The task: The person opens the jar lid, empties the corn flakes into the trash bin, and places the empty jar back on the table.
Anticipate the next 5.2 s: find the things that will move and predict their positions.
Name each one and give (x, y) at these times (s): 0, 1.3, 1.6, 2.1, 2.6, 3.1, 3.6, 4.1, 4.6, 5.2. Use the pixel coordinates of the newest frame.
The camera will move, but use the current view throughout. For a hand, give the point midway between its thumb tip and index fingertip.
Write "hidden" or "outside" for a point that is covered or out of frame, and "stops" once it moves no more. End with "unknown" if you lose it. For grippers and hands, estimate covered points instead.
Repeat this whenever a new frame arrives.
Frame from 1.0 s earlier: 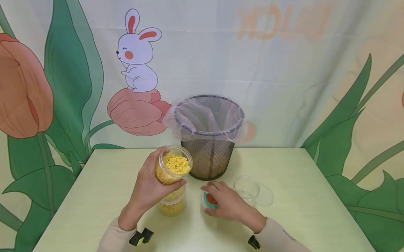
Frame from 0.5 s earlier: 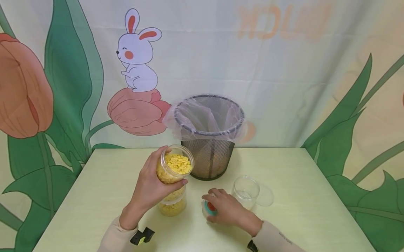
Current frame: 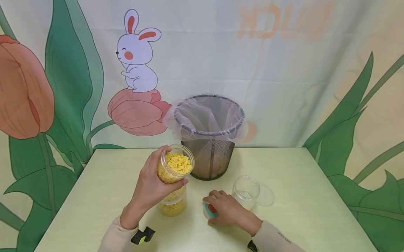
clear plastic corn flakes jar: (175, 164) (173, 160) (172, 157) (172, 152) (175, 142) (174, 131) (174, 122) (175, 114) (177, 104) (186, 96)
left hand: (176, 160) (174, 156) (173, 154) (173, 149) (176, 140) (176, 130) (175, 123) (176, 116) (178, 106) (185, 100)
right hand: (201, 202) (206, 169) (212, 159) (223, 134) (233, 111) (233, 106) (231, 108) stops

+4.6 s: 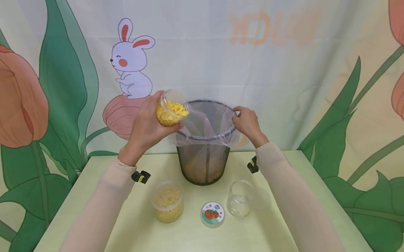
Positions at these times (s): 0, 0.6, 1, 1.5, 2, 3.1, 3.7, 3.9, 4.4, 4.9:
clear plastic corn flakes jar: (172, 109) (180, 101) (182, 98) (184, 97) (184, 98) (184, 102) stops
left hand: (173, 111) (179, 105) (182, 102) (184, 100) (184, 102) (185, 105) stops

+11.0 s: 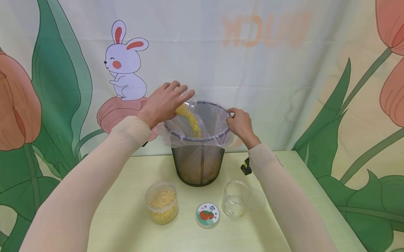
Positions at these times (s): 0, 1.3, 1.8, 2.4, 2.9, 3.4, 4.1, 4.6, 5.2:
clear plastic corn flakes jar: (184, 105) (187, 106) (187, 106) (188, 107) (189, 109) (190, 109) (192, 112) (192, 111) (191, 105)
left hand: (182, 105) (185, 104) (186, 104) (186, 104) (188, 107) (189, 107) (192, 109) (191, 108) (189, 102)

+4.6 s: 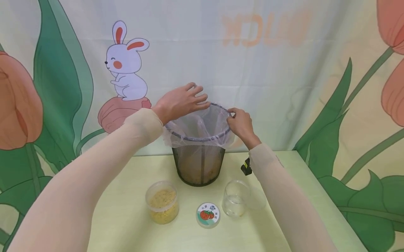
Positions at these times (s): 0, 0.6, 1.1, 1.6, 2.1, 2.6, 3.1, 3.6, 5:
clear plastic corn flakes jar: (192, 111) (191, 105) (191, 95) (193, 86) (188, 81) (191, 94) (182, 106) (176, 117) (170, 140)
left hand: (191, 108) (189, 102) (190, 94) (192, 91) (185, 86) (186, 98) (178, 108) (173, 117) (169, 138)

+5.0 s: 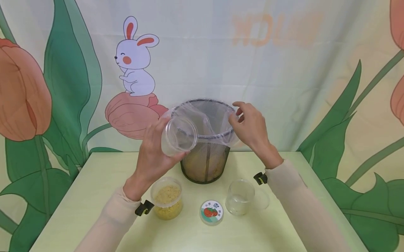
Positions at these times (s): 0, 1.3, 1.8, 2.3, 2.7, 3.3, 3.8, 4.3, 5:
clear plastic corn flakes jar: (179, 137) (191, 160) (193, 168) (195, 175) (196, 179) (199, 187) (197, 199) (194, 212) (193, 221)
left hand: (177, 135) (188, 157) (190, 163) (191, 168) (191, 173) (182, 180) (169, 180) (161, 182) (157, 185)
right hand: (224, 112) (191, 157) (186, 163) (187, 168) (188, 172) (194, 177) (190, 188) (186, 197) (184, 208)

